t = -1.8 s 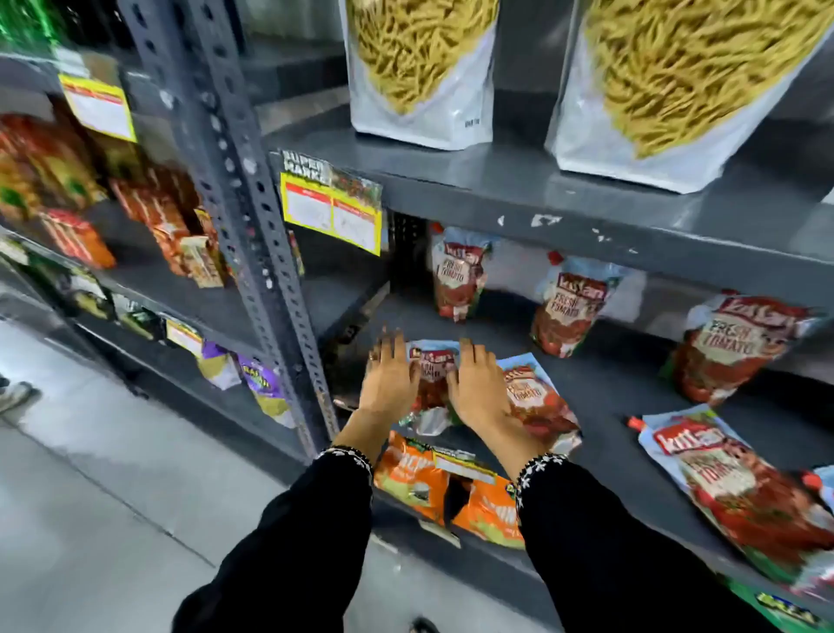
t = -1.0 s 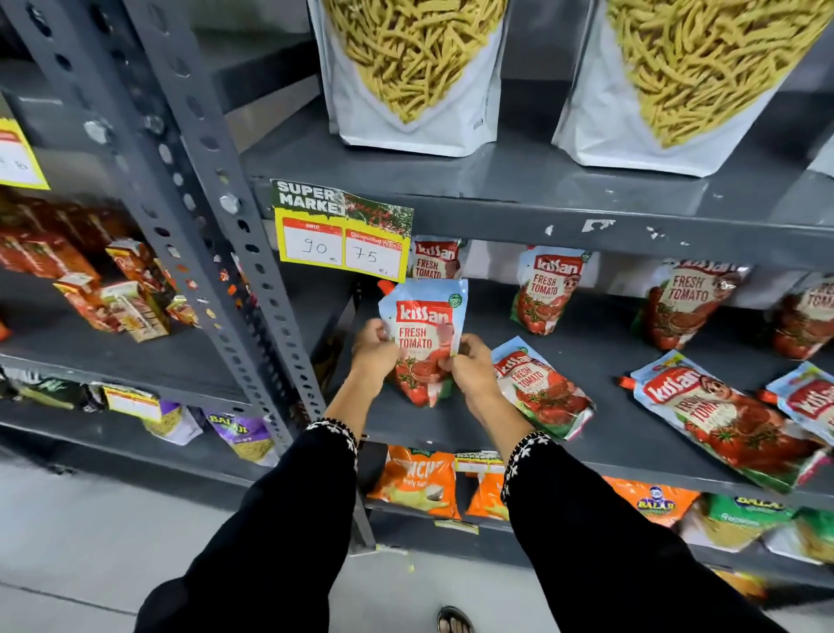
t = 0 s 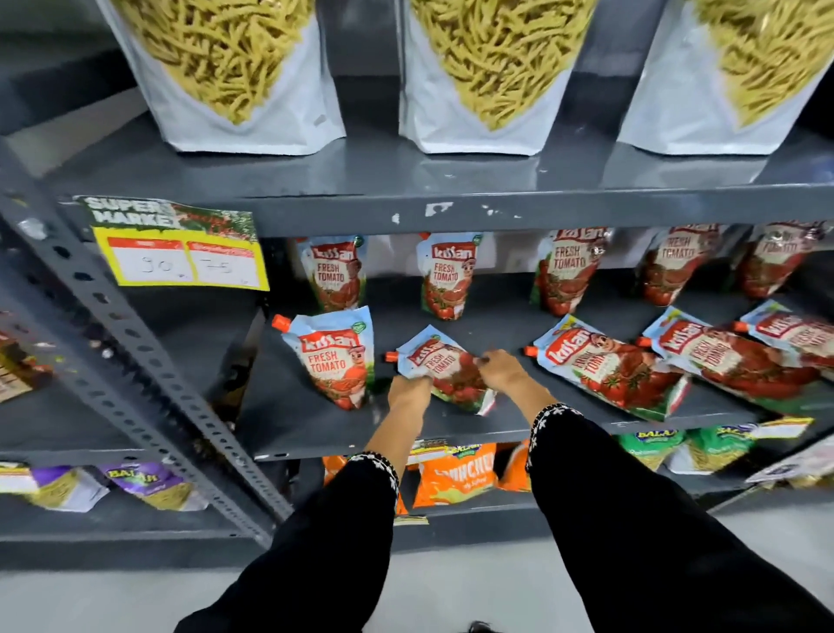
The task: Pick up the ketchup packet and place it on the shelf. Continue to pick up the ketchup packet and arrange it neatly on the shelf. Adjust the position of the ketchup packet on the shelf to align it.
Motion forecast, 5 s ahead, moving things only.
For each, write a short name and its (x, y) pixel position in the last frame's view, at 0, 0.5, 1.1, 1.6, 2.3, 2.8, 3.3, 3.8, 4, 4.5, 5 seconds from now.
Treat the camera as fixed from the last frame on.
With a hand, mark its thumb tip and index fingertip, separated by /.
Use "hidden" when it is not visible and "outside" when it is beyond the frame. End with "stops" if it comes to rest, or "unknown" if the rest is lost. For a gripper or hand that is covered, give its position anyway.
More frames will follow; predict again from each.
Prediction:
small Kissan ketchup pouch: (444, 369) (462, 339) (467, 342) (465, 349) stops
large Kissan ketchup pouch: (610, 367) (610, 367) (610, 367) (601, 369) (629, 325) (625, 317) stops
large Kissan ketchup pouch: (730, 359) (730, 359) (730, 359) (730, 359) (730, 359) (730, 359) outside outside (833, 314) (764, 312) (764, 312)
large Kissan ketchup pouch: (795, 334) (795, 334) (795, 334) (795, 334) (795, 334) (795, 334) (795, 334) (795, 334) (795, 334) (785, 355) (813, 339)
left hand: (430, 378)/(424, 384) (443, 356)/(430, 347) (490, 387)/(474, 387) (588, 364)/(564, 373) (584, 318)/(589, 315) (662, 350)/(650, 363) (688, 357)/(669, 371) (735, 304)/(723, 301) (730, 308)/(714, 306) (829, 354)/(800, 362) (826, 337)/(818, 336)
right hand: (476, 360)/(482, 365) (494, 376)/(483, 350) (556, 361)/(545, 341) (641, 360)/(635, 364) (653, 350)/(654, 334) (741, 348)/(726, 327) (756, 346)/(772, 359) (792, 331)/(803, 320) (802, 332)/(813, 317) outside outside

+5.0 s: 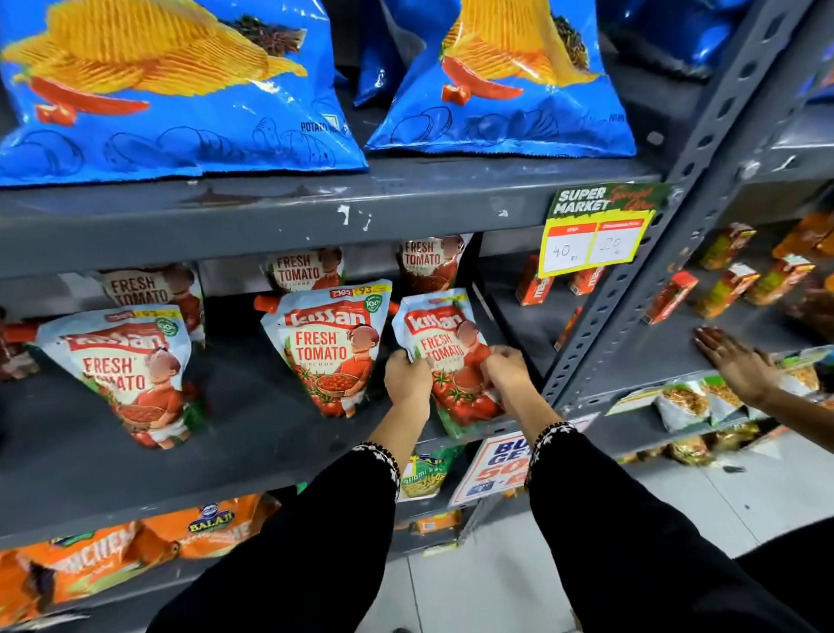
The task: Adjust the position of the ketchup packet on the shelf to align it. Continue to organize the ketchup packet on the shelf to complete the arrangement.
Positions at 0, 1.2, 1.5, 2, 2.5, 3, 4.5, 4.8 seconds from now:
large Kissan ketchup pouch: (450, 359) (472, 328) (477, 325) (489, 335) stops
left hand: (428, 363)/(425, 361) (448, 368)/(443, 346) (417, 389)/(410, 393) (317, 385)/(290, 364) (301, 381)/(282, 367) (173, 444)/(155, 450) (111, 433)/(110, 401) (81, 441)/(72, 413)
right hand: (474, 368)/(482, 362) (497, 366)/(499, 350) (448, 388)/(453, 389) (344, 390)/(352, 371) (334, 388)/(348, 372) (278, 429)/(291, 430) (165, 439)/(178, 407) (163, 434)/(197, 414)

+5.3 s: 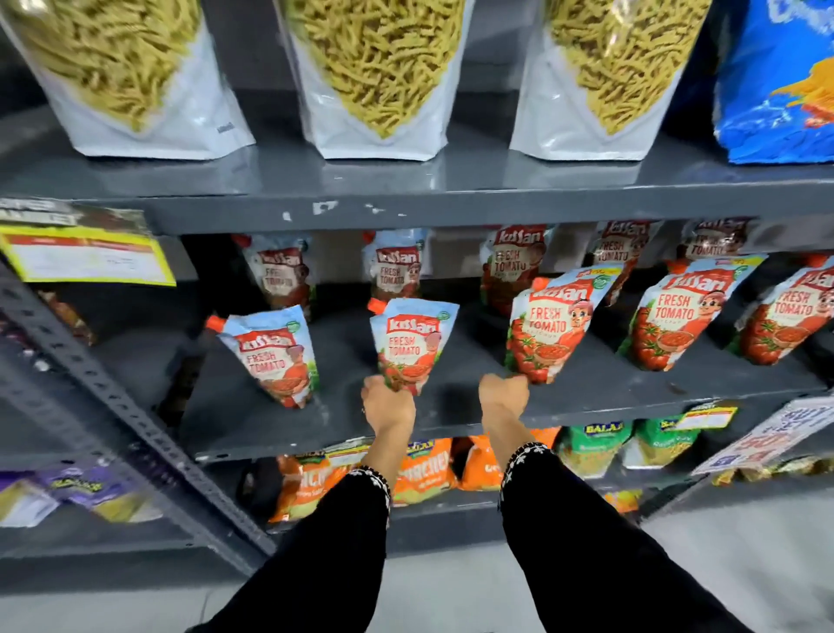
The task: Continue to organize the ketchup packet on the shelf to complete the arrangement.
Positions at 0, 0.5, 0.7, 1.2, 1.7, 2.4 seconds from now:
left hand: (397, 389)/(382, 385) (386, 367)/(375, 353) (387, 367)/(377, 353) (306, 399)/(284, 409) (260, 366)/(253, 360) (242, 365)/(235, 358)
right hand: (489, 382)/(510, 384) (420, 389)/(425, 352) (418, 384)/(424, 351) (347, 410)/(352, 407) (289, 386)/(300, 369) (274, 385)/(291, 369)

